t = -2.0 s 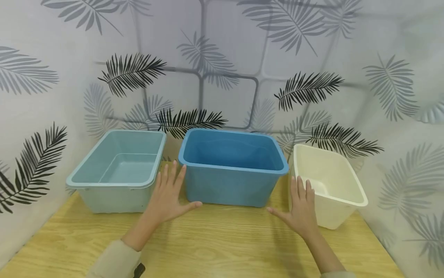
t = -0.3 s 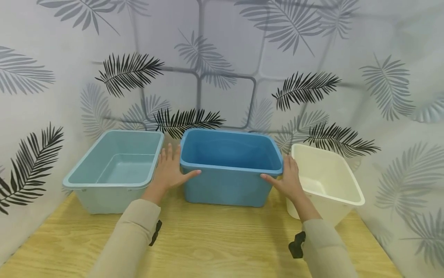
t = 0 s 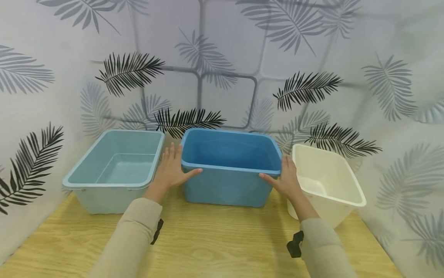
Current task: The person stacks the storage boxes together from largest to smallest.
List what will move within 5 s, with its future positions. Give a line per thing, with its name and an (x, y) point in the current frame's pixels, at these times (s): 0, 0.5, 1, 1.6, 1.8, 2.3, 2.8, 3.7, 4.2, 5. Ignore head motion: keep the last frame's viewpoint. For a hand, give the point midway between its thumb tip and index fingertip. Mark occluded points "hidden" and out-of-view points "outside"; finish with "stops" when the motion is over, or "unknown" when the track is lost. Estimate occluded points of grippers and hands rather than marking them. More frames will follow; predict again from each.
bright blue plastic storage box: (231, 168) (231, 168) (231, 168) (231, 168) (231, 169) (231, 170) (230, 172) (231, 174) (230, 177) (230, 180)

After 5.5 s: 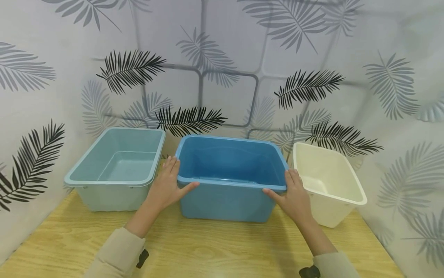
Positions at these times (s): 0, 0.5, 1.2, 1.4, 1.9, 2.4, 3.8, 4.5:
bright blue plastic storage box: (230, 180) (230, 181) (230, 185) (230, 186) (230, 188) (229, 192) stops
left hand: (193, 169) (192, 172) (190, 176) (189, 177) (188, 179) (186, 183) (170, 181) (127, 174)
right hand: (272, 177) (273, 180) (273, 184) (274, 185) (274, 188) (275, 192) (274, 192) (233, 194)

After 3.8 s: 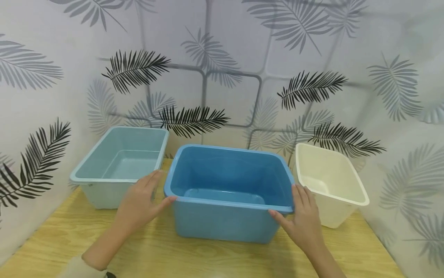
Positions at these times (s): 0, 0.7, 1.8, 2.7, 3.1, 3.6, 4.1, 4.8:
pale teal plastic storage box: (123, 166) (123, 166) (123, 166) (123, 166) (123, 166) (123, 166) (119, 168) (114, 171)
left hand: (174, 180) (131, 173) (94, 168) (99, 174) (108, 174) (106, 174) (97, 177) (85, 179)
right hand: (277, 192) (236, 193) (164, 198) (154, 189) (152, 184) (152, 186) (147, 192) (134, 200)

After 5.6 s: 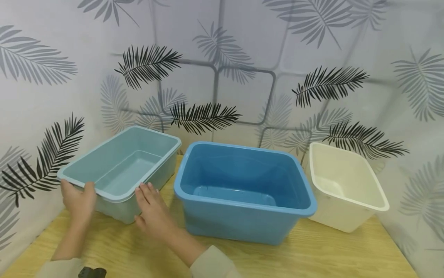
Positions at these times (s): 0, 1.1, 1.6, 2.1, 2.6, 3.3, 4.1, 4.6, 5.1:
pale teal plastic storage box: (123, 171) (122, 172) (122, 172) (121, 174) (121, 176) (120, 178) (121, 176) (121, 177) (118, 181)
left hand: (87, 176) (138, 190) (135, 191) (126, 193) (115, 198) (130, 196) (121, 195) (115, 195) (107, 196)
right hand: (144, 196) (152, 189) (149, 192) (149, 191) (153, 189) (158, 184) (158, 182) (156, 185) (151, 189)

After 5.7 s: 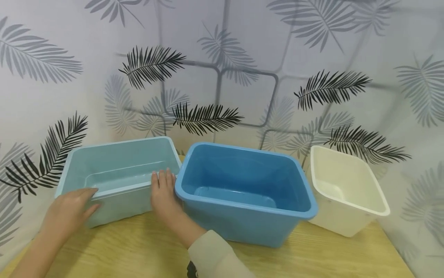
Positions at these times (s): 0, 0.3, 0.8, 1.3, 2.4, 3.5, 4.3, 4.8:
pale teal plastic storage box: (120, 181) (119, 182) (116, 186) (110, 188) (109, 147) (129, 128) (159, 131) (181, 133)
left hand: (114, 191) (106, 198) (94, 204) (86, 204) (77, 159) (95, 138) (128, 138) (149, 139)
right hand: (162, 179) (164, 182) (159, 194) (158, 193) (160, 162) (177, 140) (204, 143) (222, 145)

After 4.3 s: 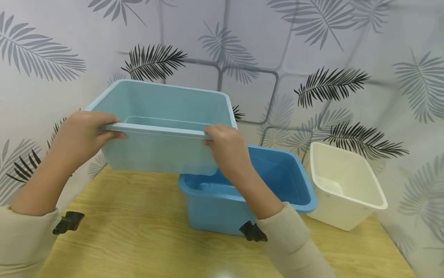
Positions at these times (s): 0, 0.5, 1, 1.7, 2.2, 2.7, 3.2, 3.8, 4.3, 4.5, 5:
pale teal plastic storage box: (162, 127) (184, 130) (205, 134) (224, 134) (237, 136) (247, 139) (249, 145) (248, 152) (247, 156) (247, 158) (247, 163)
left hand: (132, 135) (153, 136) (171, 138) (190, 140) (202, 142) (214, 145) (216, 152) (215, 157) (215, 164) (215, 165) (215, 170)
right hand: (206, 140) (224, 141) (240, 144) (260, 147) (273, 149) (285, 155) (287, 160) (285, 166) (282, 172) (282, 174) (281, 179)

